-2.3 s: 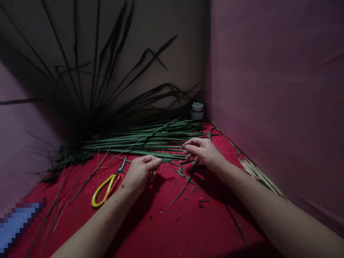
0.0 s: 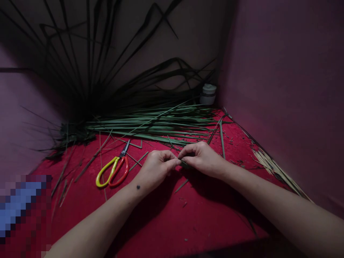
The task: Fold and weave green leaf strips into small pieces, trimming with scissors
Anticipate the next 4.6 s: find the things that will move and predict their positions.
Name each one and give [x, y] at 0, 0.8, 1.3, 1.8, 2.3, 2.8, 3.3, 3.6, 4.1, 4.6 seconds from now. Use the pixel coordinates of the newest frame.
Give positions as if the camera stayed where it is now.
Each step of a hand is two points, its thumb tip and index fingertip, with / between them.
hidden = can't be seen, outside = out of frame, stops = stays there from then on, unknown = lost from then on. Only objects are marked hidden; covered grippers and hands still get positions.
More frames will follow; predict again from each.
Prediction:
small folded green leaf piece: [184, 164] [184, 168] [185, 170] [182, 163] [182, 161] [184, 167] [182, 159] [181, 159] stops
right hand: [183, 159]/[176, 161] [183, 162]/[182, 160] [183, 164]/[178, 161] [184, 163]/[180, 164] [182, 162]/[181, 161] [183, 164]/[181, 166] [182, 167]/[180, 165] [185, 163]/[181, 165] [182, 161]/[181, 164] [182, 159]/[183, 161]

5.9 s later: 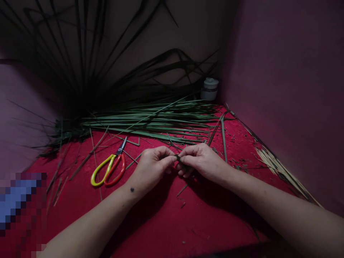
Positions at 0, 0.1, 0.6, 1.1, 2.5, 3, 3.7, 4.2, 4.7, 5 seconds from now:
small folded green leaf piece: [179, 159] [179, 159] [180, 158] [173, 148] [174, 146] [174, 145] [173, 143] [171, 142] [172, 147] [174, 151]
left hand: [177, 157]/[175, 162] [177, 158]/[174, 163] [176, 156]/[172, 160] [168, 146]/[164, 152] [168, 146]/[167, 147] [168, 145]/[166, 146] [167, 146]/[166, 146] [167, 147]/[166, 145] [168, 149]/[167, 148] [170, 151]/[168, 149]
right hand: [181, 161]/[177, 165] [182, 162]/[177, 165] [184, 155]/[178, 160] [190, 143]/[184, 145] [185, 149]/[181, 151] [184, 149]/[181, 154] [183, 148]/[179, 143] [185, 150]/[178, 138] [181, 155]/[176, 144] [182, 158]/[175, 156]

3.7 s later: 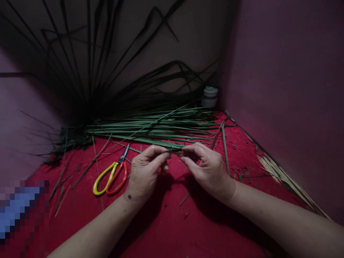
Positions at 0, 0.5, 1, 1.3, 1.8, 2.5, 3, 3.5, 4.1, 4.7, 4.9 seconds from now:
small folded green leaf piece: [175, 151] [174, 150] [175, 156] [177, 160] [175, 163] [169, 170] [177, 157] [182, 161] [180, 164] [182, 168] [181, 170]
left hand: [170, 154]/[169, 154] [170, 155]/[169, 154] [171, 158]/[170, 157] [173, 160]/[171, 158] [174, 163]/[171, 163] [172, 167]/[167, 171] [174, 157]/[171, 161] [178, 162]/[175, 164] [180, 164]/[177, 170] [182, 161]/[179, 166] [180, 161]/[177, 165]
right hand: [185, 156]/[182, 151] [188, 159]/[181, 146] [184, 164]/[179, 153] [185, 167]/[178, 165] [181, 161]/[180, 157] [177, 158]/[178, 168] [183, 153]/[182, 162] [183, 158]/[175, 155] [181, 161]/[180, 163] [182, 166]/[182, 167] [181, 169]/[180, 166]

